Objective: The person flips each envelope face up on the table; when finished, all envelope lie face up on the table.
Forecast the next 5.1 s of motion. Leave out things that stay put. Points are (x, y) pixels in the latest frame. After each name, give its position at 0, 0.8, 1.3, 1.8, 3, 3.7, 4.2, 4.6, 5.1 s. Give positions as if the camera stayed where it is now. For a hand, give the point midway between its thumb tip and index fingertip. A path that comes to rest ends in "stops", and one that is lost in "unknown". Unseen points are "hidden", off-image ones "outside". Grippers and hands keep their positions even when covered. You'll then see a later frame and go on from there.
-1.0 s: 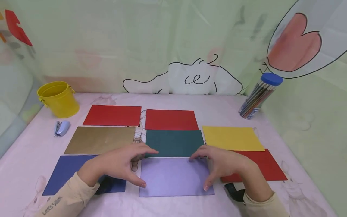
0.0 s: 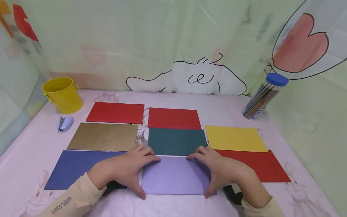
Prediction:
left hand: (163, 178) (162, 151) (162, 162) (162, 168) (164, 145) (164, 142) (164, 145) stops
right hand: (201, 177) (211, 158) (208, 166) (207, 168) (203, 150) (205, 145) stops

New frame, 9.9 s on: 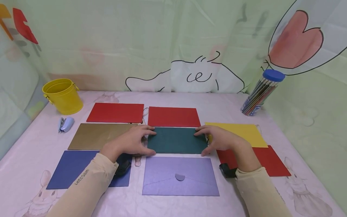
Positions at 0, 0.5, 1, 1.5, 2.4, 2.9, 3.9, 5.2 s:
dark green envelope: (177, 140) (178, 136) (178, 128) (178, 131) (177, 138) (177, 141) stops
left hand: (163, 144) (166, 132) (160, 115) (163, 121) (164, 132) (163, 135) (163, 137) (93, 151)
right hand: (205, 145) (207, 137) (209, 117) (206, 123) (204, 135) (205, 137) (205, 139) (146, 162)

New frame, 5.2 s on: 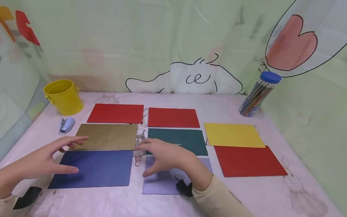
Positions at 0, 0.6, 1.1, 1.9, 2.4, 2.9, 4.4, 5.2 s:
navy blue envelope: (94, 169) (94, 169) (95, 170) (91, 167) (98, 151) (103, 160) (101, 169) (100, 171)
left hand: (94, 151) (75, 170) (76, 173) (74, 166) (72, 138) (85, 154) (84, 170) (99, 135)
right hand: (146, 162) (132, 170) (133, 171) (128, 166) (132, 137) (135, 154) (136, 166) (137, 144)

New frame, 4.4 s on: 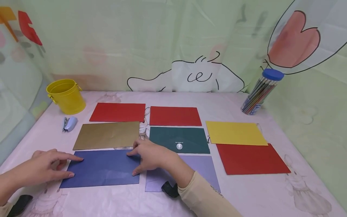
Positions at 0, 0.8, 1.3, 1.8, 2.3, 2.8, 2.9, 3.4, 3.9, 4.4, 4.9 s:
gold envelope: (108, 135) (108, 135) (108, 136) (111, 136) (112, 136) (112, 135) (112, 135) (113, 134) (111, 127) (112, 127) (114, 132)
left hand: (87, 169) (102, 134) (101, 138) (100, 136) (102, 138) (101, 138) (102, 138) (102, 137) (96, 117) (93, 112) (102, 123)
right hand: (138, 164) (139, 142) (140, 141) (142, 140) (143, 140) (143, 140) (143, 140) (143, 140) (144, 118) (143, 122) (145, 128)

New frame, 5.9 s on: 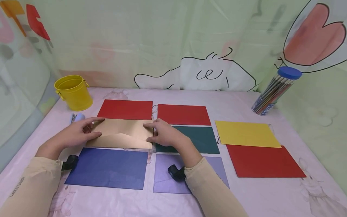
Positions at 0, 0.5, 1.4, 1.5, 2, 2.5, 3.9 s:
left hand: (112, 127) (112, 128) (112, 131) (113, 130) (124, 123) (155, 110) (171, 117)
right hand: (154, 134) (153, 135) (152, 136) (152, 135) (164, 127) (198, 116) (211, 119)

